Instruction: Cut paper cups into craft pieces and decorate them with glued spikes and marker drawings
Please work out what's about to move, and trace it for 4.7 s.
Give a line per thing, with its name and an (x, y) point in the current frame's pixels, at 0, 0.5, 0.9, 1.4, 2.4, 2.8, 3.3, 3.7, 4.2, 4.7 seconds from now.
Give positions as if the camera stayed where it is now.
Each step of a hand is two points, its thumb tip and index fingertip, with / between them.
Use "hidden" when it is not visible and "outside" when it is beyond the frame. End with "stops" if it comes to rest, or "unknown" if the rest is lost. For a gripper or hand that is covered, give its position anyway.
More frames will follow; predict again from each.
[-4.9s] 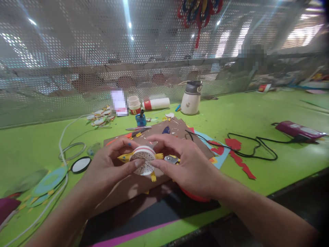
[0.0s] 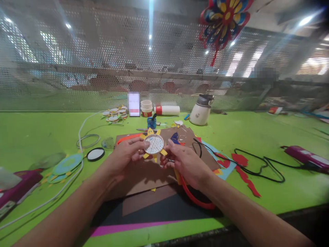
paper-cup turtle with yellow spikes: (154, 144) (155, 148) (156, 148) (151, 141) (158, 146) (148, 141) (145, 141) (151, 142) (160, 150) (158, 150)
left hand: (154, 145)/(153, 143) (156, 147)/(156, 144) (155, 147)/(154, 145) (154, 143)/(149, 141) (159, 148)/(155, 146) (149, 142)/(146, 142) (148, 142)/(145, 139) (153, 144)/(150, 140) (143, 137)/(146, 139) (159, 148)/(158, 150)
right hand: (167, 141)/(162, 156) (158, 160)/(162, 166) (158, 165)/(158, 165) (152, 160)/(153, 160) (150, 159)/(150, 159) (150, 167)/(154, 163) (163, 152)/(164, 154) (163, 145)/(161, 149) (166, 143)/(164, 146) (161, 149)/(162, 148)

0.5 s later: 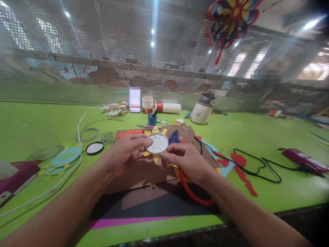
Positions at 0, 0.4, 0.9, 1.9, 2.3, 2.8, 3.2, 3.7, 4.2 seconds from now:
paper-cup turtle with yellow spikes: (157, 143) (158, 144) (153, 137) (160, 141) (149, 137) (146, 137) (153, 138) (161, 146) (160, 146)
left hand: (158, 143)/(157, 140) (157, 143)/(156, 141) (157, 139)/(151, 137) (162, 144)/(157, 142) (151, 138)/(148, 137) (149, 138)/(146, 135) (154, 140)/(152, 136) (144, 132)/(147, 135) (161, 144)/(159, 146)
right hand: (160, 155)/(163, 162) (160, 161)/(160, 161) (154, 155)/(154, 155) (151, 155)/(152, 155) (151, 163)/(154, 159) (164, 148)/(165, 151) (165, 141)/(162, 146) (168, 139)/(165, 143) (163, 145)/(163, 145)

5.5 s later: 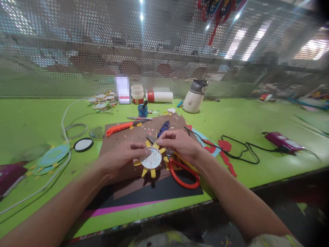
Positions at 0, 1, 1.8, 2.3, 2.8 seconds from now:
paper-cup turtle with yellow spikes: (151, 158) (142, 140) (123, 128) (83, 108) hidden
left hand: (155, 153)/(154, 153) (146, 139)/(145, 138) (126, 123)/(129, 122) (86, 101)/(88, 104) unknown
right hand: (156, 142)/(160, 144) (158, 131)/(164, 141) (150, 146)/(152, 153) (146, 160)/(145, 163) (145, 165)/(144, 168)

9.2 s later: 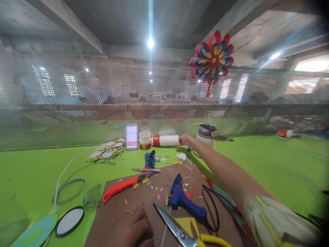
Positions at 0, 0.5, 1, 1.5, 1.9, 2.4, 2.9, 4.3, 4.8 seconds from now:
red and white paper cup: hidden (181, 141) (178, 126) (149, 202) (136, 189) (122, 183) (120, 187) (122, 197) (111, 186)
large scissors with red and yellow handles: (192, 242) (192, 242) (192, 242) (192, 242) (192, 242) (192, 242) (198, 242) (216, 225) (190, 222)
right hand: (174, 135)/(174, 136) (175, 135)/(177, 135) (173, 126)/(175, 124) (168, 206)/(170, 209) (182, 193)/(180, 195) outside outside/(195, 230) outside/(209, 226) outside/(175, 239)

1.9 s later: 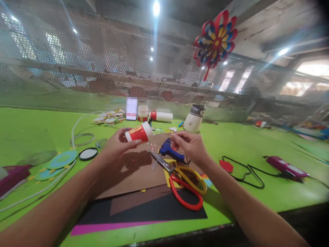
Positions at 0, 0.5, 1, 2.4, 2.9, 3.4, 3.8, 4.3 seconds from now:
red and white paper cup: (139, 134) (129, 130) (128, 133) (130, 136) (123, 127) (127, 131) (127, 131) (125, 134)
large scissors with red and yellow handles: (175, 174) (175, 174) (176, 174) (189, 158) (173, 156) (169, 169) (166, 170) (165, 172)
left hand: (143, 142)/(135, 131) (131, 133)/(123, 119) (127, 131)/(128, 130) (127, 130)/(129, 129) (117, 128)/(116, 110) (126, 130)/(118, 111) (125, 129)/(126, 121) (120, 124)/(122, 124)
right hand: (171, 137)/(169, 142) (189, 186)/(184, 178) (190, 190)/(175, 166) (187, 172)/(184, 154) (168, 165)/(163, 160) (170, 171)/(159, 162) (171, 178)/(159, 162) (170, 176)/(158, 161)

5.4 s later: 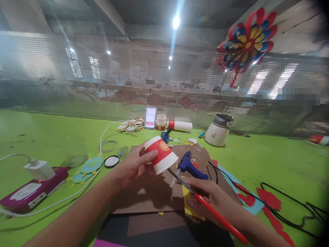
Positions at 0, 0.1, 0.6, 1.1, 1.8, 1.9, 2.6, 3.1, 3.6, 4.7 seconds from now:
red and white paper cup: (161, 154) (162, 153) (142, 139) (152, 146) (152, 147) (153, 147) (153, 147) (156, 150) (156, 150) (159, 153)
large scissors with red and yellow handles: (194, 194) (195, 194) (196, 185) (197, 192) (197, 194) (198, 194) (194, 194) (194, 193) (191, 192) (193, 196)
left hand: (159, 153)/(161, 146) (158, 152)/(161, 145) (142, 133)/(141, 130) (150, 139)/(151, 134) (151, 140)/(152, 136) (151, 141)/(153, 136) (151, 141)/(153, 138) (155, 145)/(155, 142) (155, 145)/(154, 141) (158, 148)/(157, 143)
right hand: (188, 203)/(177, 196) (189, 205)/(176, 194) (191, 196)/(178, 183) (187, 199)/(184, 202) (187, 199)/(179, 197) (187, 199)/(181, 201) (182, 199)/(177, 197) (182, 197)/(178, 202) (180, 198)/(180, 203) (182, 201)/(179, 204)

